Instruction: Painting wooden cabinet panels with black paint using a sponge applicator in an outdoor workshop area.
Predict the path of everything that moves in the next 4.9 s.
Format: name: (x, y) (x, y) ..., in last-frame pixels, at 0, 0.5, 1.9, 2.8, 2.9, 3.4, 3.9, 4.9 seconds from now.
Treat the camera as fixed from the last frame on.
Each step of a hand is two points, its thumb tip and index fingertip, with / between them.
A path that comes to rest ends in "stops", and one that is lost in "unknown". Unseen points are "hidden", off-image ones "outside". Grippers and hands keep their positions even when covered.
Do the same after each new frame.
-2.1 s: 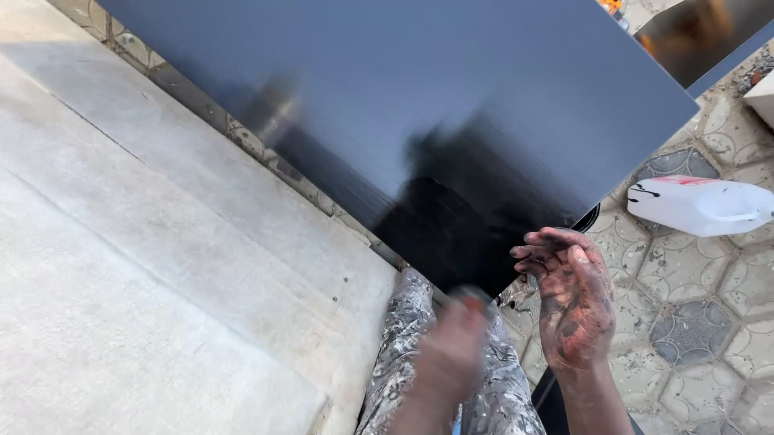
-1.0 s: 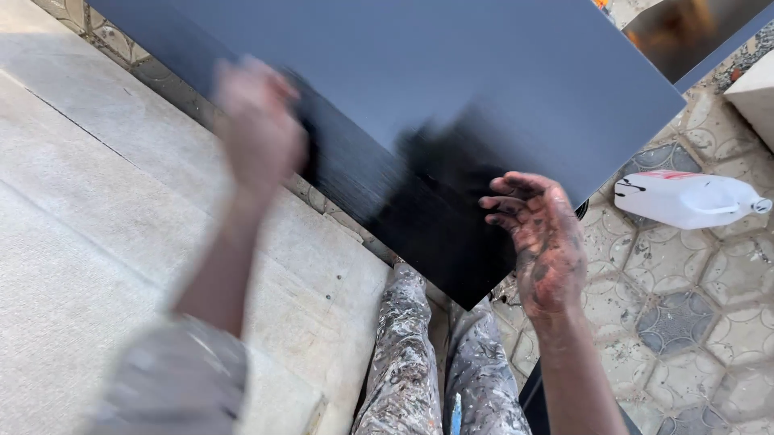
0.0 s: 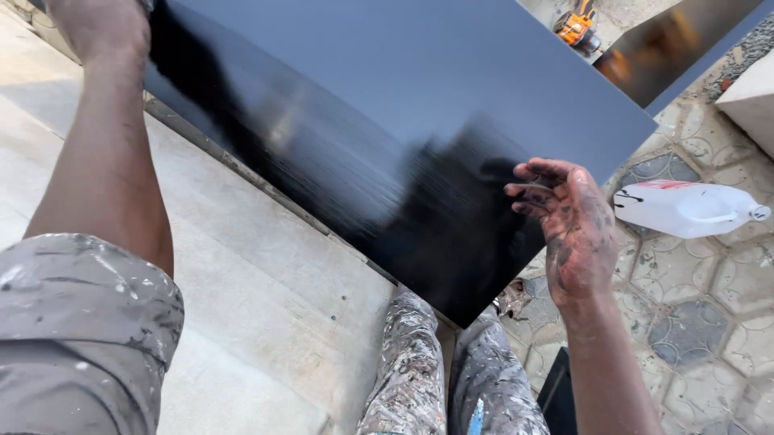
orange sponge applicator with black paint: (528, 237) (542, 193) outside (587, 19) (566, 14) outside (532, 116) (563, 204)
right hand: (578, 176)/(534, 166) (722, 153)/(674, 141) (763, 102)/(710, 95) outside outside outside/(753, 103) outside/(744, 33) (608, 231)/(594, 238)

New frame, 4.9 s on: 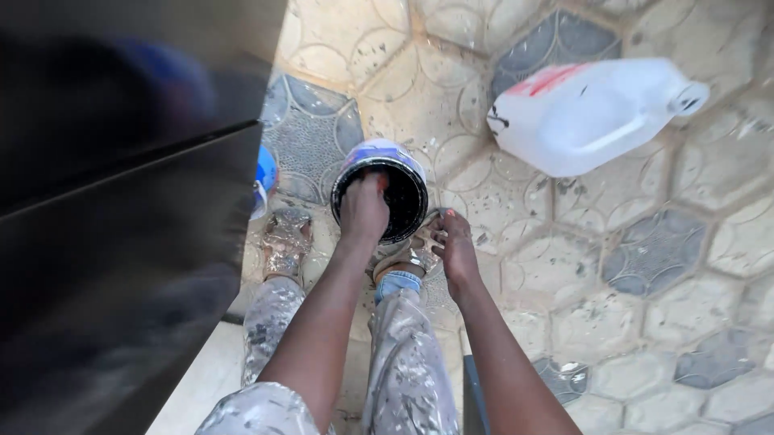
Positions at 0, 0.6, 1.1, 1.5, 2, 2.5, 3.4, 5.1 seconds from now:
orange sponge applicator with black paint: (380, 182) (385, 234) (299, 399) hidden hidden outside outside hidden
small bucket of black paint with white handle: (380, 196) (380, 196) (358, 230) outside hidden hidden outside outside
left hand: (375, 194)/(380, 188) (383, 227)/(386, 237) (288, 366)/(298, 375) unknown
right hand: (447, 210)/(446, 214) (445, 198)/(426, 206) (370, 257)/(374, 255) outside unknown

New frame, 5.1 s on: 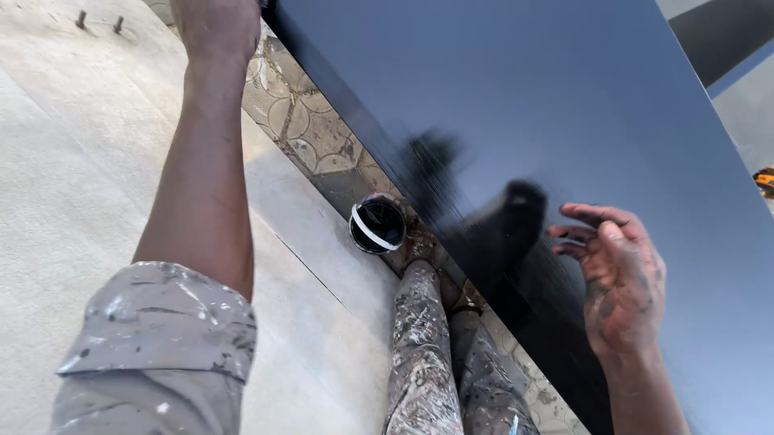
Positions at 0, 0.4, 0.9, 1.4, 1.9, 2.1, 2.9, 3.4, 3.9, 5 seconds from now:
orange sponge applicator with black paint: (259, 5) (610, 394) (285, 2) (628, 352) (426, 71) outside (545, 136) (277, 254) (366, 232) (336, 272)
left hand: (256, 7)/outside (607, 413)/(612, 412) (275, 12)/(293, 7) (622, 372)/(627, 370) (402, 89)/(425, 78) outside (523, 154)/(545, 143) (266, 234)/(270, 239) (366, 230)/(363, 229) (327, 254)/(335, 249)
right hand: (604, 234)/(581, 218) (750, 284)/(714, 266) (709, 281)/(680, 266) outside outside outside/(760, 307) outside (360, 301)/(361, 291) (378, 305)/(376, 299) (428, 342)/(419, 328)

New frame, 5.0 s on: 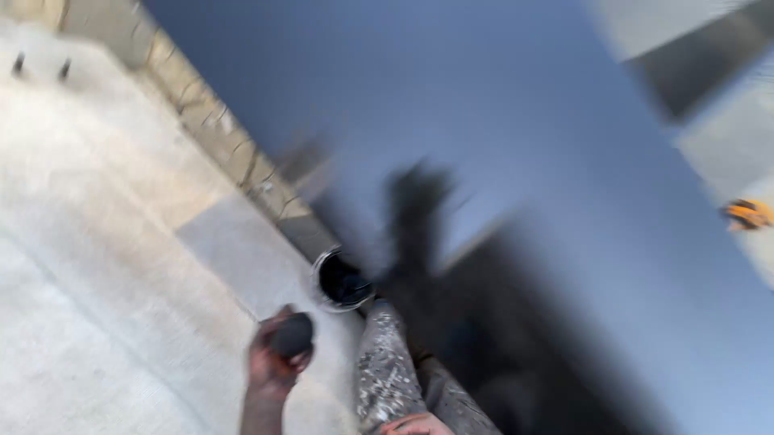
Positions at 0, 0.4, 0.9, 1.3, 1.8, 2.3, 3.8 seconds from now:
orange sponge applicator with black paint: (290, 336) (674, 253) outside outside outside outside (622, 184)
left hand: (279, 315)/(290, 307) (680, 234)/(674, 216) outside outside outside outside (622, 206)/(625, 204)
right hand: (397, 430)/(386, 410) outside outside outside outside outside outside

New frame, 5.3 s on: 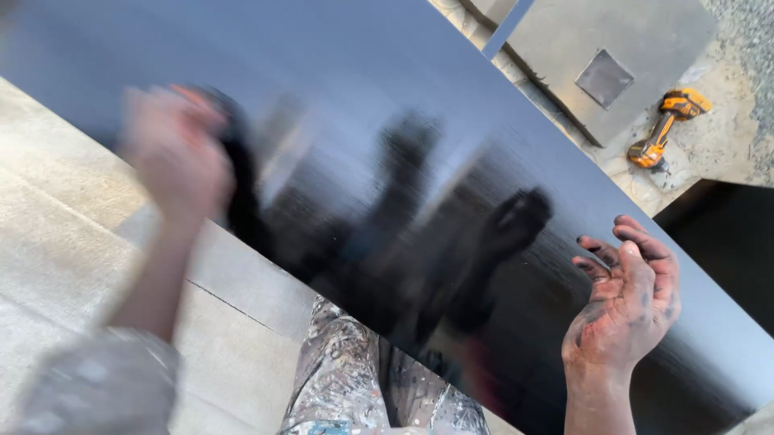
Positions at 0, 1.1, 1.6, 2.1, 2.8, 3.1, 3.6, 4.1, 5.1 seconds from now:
orange sponge applicator with black paint: (201, 109) (241, 330) (292, 230) (302, 238) (234, 311) (406, 304) (493, 253) (437, 182) (607, 372)
left hand: (191, 132)/(213, 124) (240, 324)/(243, 327) (293, 234)/(296, 231) (293, 238)/(300, 242) (217, 301)/(231, 292) (412, 310)/(414, 300) (504, 262)/(496, 272) (442, 207)/(457, 208) (597, 388)/(607, 373)
right hand: (629, 250)/(623, 240) (198, 350)/(201, 349) (289, 239)/(303, 239) (301, 245)/(317, 244) (368, 358)/(361, 336) (480, 374)/(464, 345) (613, 397)/(584, 367) (667, 390)/(637, 360) (712, 331)/(669, 302)

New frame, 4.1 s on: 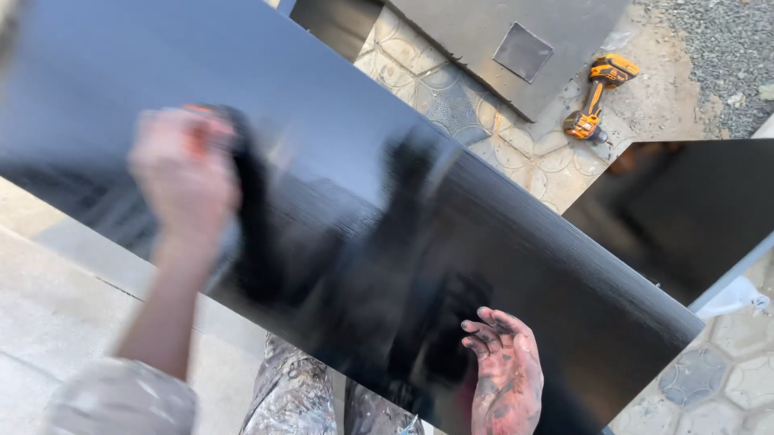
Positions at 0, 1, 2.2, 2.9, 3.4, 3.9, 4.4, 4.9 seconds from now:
orange sponge applicator with black paint: (206, 128) (453, 331) outside outside (130, 245) (159, 306) (194, 269) (183, 265)
small bucket of black paint with white handle: (213, 250) (213, 250) (213, 250) (213, 250) (213, 250) (213, 250) (213, 250) (170, 256)
left hand: (224, 157)/(243, 157) (443, 349)/(452, 332) outside outside (126, 284)/(136, 270) (150, 287)/(147, 288) (193, 264)/(186, 276) (175, 259)/(180, 266)
right hand: (523, 347)/(499, 319) (493, 257)/(470, 236) (322, 273)/(311, 253) (233, 280)/(238, 264) (71, 247)/(90, 239) outside (119, 294)/(132, 299) (26, 311)/(45, 319)

